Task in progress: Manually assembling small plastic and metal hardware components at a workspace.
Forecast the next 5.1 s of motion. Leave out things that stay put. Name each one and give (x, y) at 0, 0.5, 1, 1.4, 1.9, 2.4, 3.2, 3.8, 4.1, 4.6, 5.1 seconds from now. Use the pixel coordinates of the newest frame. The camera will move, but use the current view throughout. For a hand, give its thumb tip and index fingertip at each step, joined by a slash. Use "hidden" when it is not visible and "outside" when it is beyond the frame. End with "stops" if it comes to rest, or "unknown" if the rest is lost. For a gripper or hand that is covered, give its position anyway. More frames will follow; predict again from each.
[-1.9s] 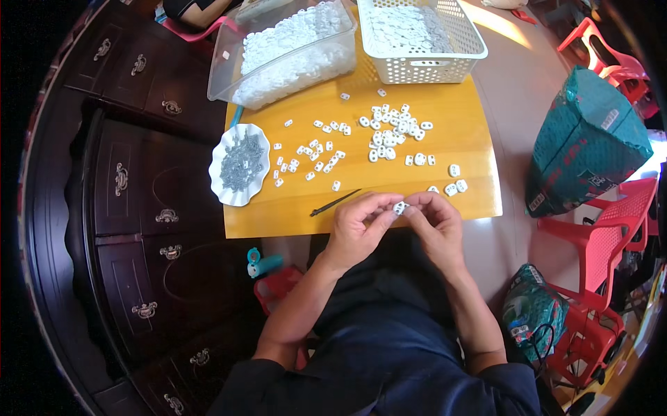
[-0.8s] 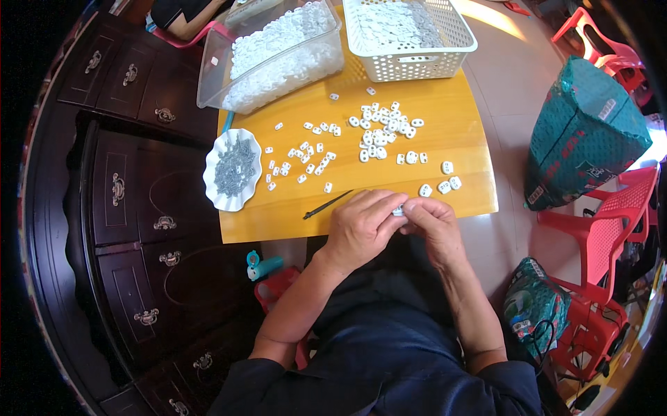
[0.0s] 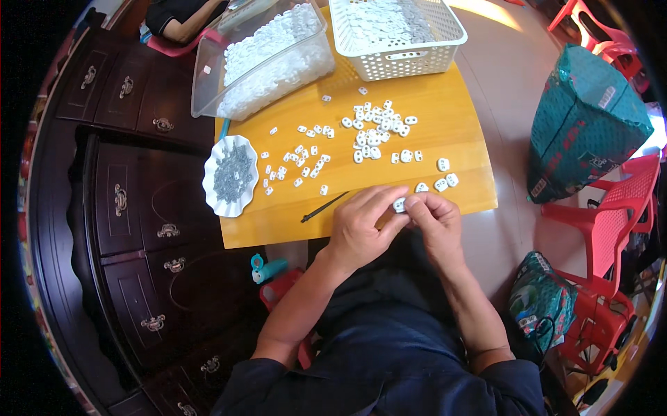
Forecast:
white two-hole cord lock: (400, 205) (411, 187) (430, 176) stops
white oval cord lock housing: (405, 156) (405, 156) (406, 156) (407, 167) (408, 181) (409, 198) (401, 199) stops
left hand: (404, 213)/(403, 195) (408, 196)/(409, 182) (407, 166)/(404, 149) (403, 164)/(401, 164) (410, 193)/(410, 193) (402, 201)/(400, 198) (330, 174)/(327, 175) (226, 177)/(227, 174) (239, 178)/(239, 175) (226, 170)/(227, 169) (313, 166)/(311, 164)
right hand: (409, 200)/(401, 210) (455, 179)/(447, 182) (442, 181)/(436, 186) (437, 186)/(429, 195) (418, 197)/(400, 204) (416, 199)/(407, 198) (406, 199)/(404, 201) stops

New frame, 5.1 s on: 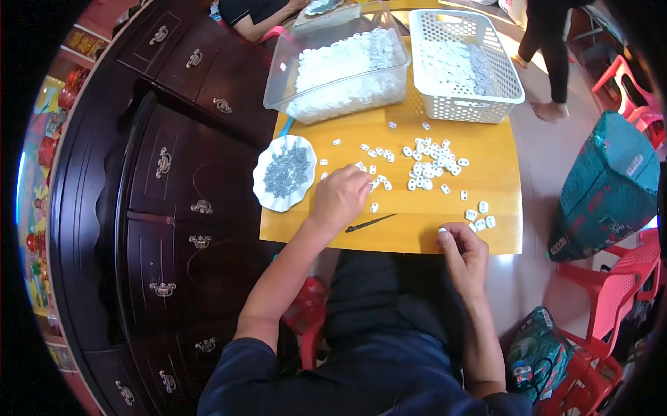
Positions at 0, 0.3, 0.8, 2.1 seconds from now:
left hand: (369, 183)/(367, 181) (392, 156)/(391, 149) (398, 154)/(395, 152) (188, 392)/(205, 403)

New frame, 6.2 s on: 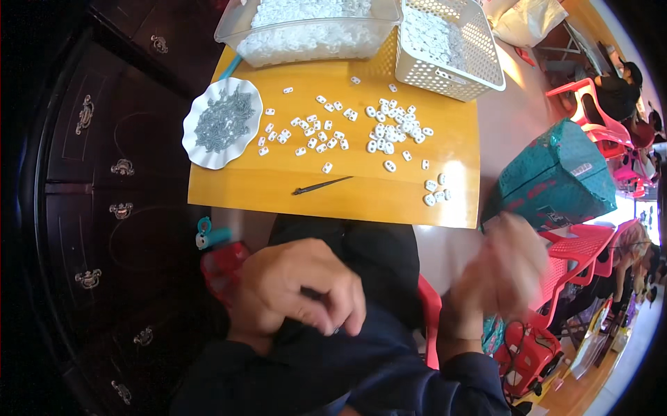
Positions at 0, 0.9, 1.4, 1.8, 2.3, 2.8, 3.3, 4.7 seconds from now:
small white plastic insert: (425, 164) (402, 186) (394, 194) (393, 198) (384, 203) stops
left hand: (327, 338)/(329, 321) (378, 248)/(377, 247) (384, 204)/(381, 203) (382, 192)/(382, 195) stops
right hand: (480, 247)/(486, 243) (424, 160)/(429, 160) (399, 198)/(397, 188) (401, 202)/(396, 187) (394, 206)/(393, 198) stops

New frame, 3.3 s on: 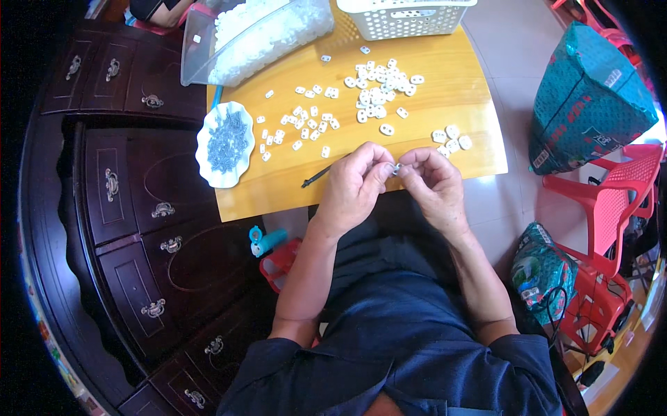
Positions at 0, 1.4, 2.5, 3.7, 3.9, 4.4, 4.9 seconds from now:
white oval cord lock housing: (387, 129) (387, 129) (390, 134) (421, 174) (426, 177) (441, 205) (397, 162)
small white plastic insert: (396, 168) (395, 166) (425, 151) (437, 144) (440, 143) (435, 146) (418, 156)
tiny metal spring: (394, 167) (395, 166) hidden (438, 146) (441, 145) (436, 148) (416, 159)
left hand: (388, 165)/(387, 166) (391, 163)/(391, 164) (387, 137)/(386, 131) (423, 177)/(423, 166) (429, 181)/(429, 169) (437, 208)/(439, 199) (394, 168)/(394, 150)
right hand: (402, 170)/(402, 163) (402, 168)/(400, 162) (431, 156)/(430, 146) (446, 145)/(443, 145) (449, 144)/(445, 143) (443, 148)/(440, 148) (426, 158)/(424, 158)

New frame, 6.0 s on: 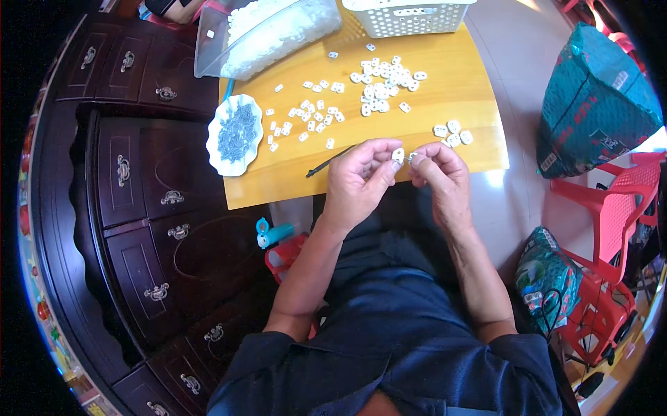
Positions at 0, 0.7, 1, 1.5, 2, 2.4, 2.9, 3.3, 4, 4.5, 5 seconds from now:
white oval cord lock housing: (398, 156) (401, 161) (403, 158) (397, 162) (397, 165) (400, 160) (398, 162) (400, 162) (397, 154) (415, 140) (422, 133)
small white plastic insert: (413, 157) (404, 162) (404, 162) (399, 168) (399, 172) (401, 167) (399, 166) (400, 165) (397, 156) (415, 141) (422, 134)
left hand: (394, 163)/(395, 145) (396, 166)/(404, 152) (396, 166)/(405, 150) (392, 167)/(398, 152) (392, 168)/(401, 154) (408, 177)/(406, 146) (402, 172)/(402, 150) (403, 167)/(405, 151) (396, 163)/(397, 148) (417, 147)/(415, 134) (422, 139)/(420, 129)
right hand: (416, 157)/(415, 157) (410, 161)/(404, 160) (411, 158)/(404, 159) (406, 160)/(402, 168) (405, 161)/(398, 168) (409, 156)/(400, 160) (411, 157)/(400, 164) (412, 157)/(400, 164) (424, 148)/(413, 150) (492, 132)/(479, 128) (481, 134)/(468, 131)

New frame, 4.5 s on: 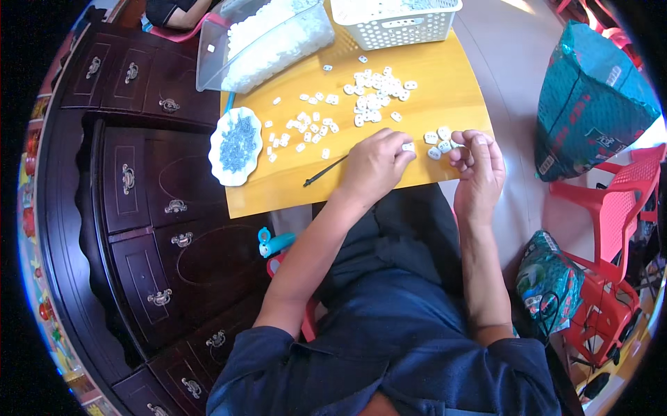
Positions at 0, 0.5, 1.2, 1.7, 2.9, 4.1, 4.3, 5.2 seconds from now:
white oval cord lock housing: (407, 148) (414, 141) (327, 69) hidden hidden hidden hidden hidden
small white plastic insert: (407, 149) (414, 142) (328, 70) hidden hidden hidden hidden hidden
small white plastic insert: (396, 116) (396, 116) (396, 116) (396, 116) (396, 116) (396, 116) (398, 120) (406, 142)
left hand: (410, 154)/(407, 142) (414, 146)/(412, 137) (325, 72)/(321, 69) (333, 77)/(327, 80) (358, 124)/(353, 113) (394, 121)/(396, 116) (395, 118)/(394, 115) (399, 145)/(404, 142)
right hand: (480, 136)/(468, 133) (470, 138)/(457, 137) (435, 147)/(423, 152) (425, 152)/(414, 154) (414, 155)/(410, 161) (417, 155)/(412, 162) (418, 150)/(413, 158) (417, 146)/(412, 155)

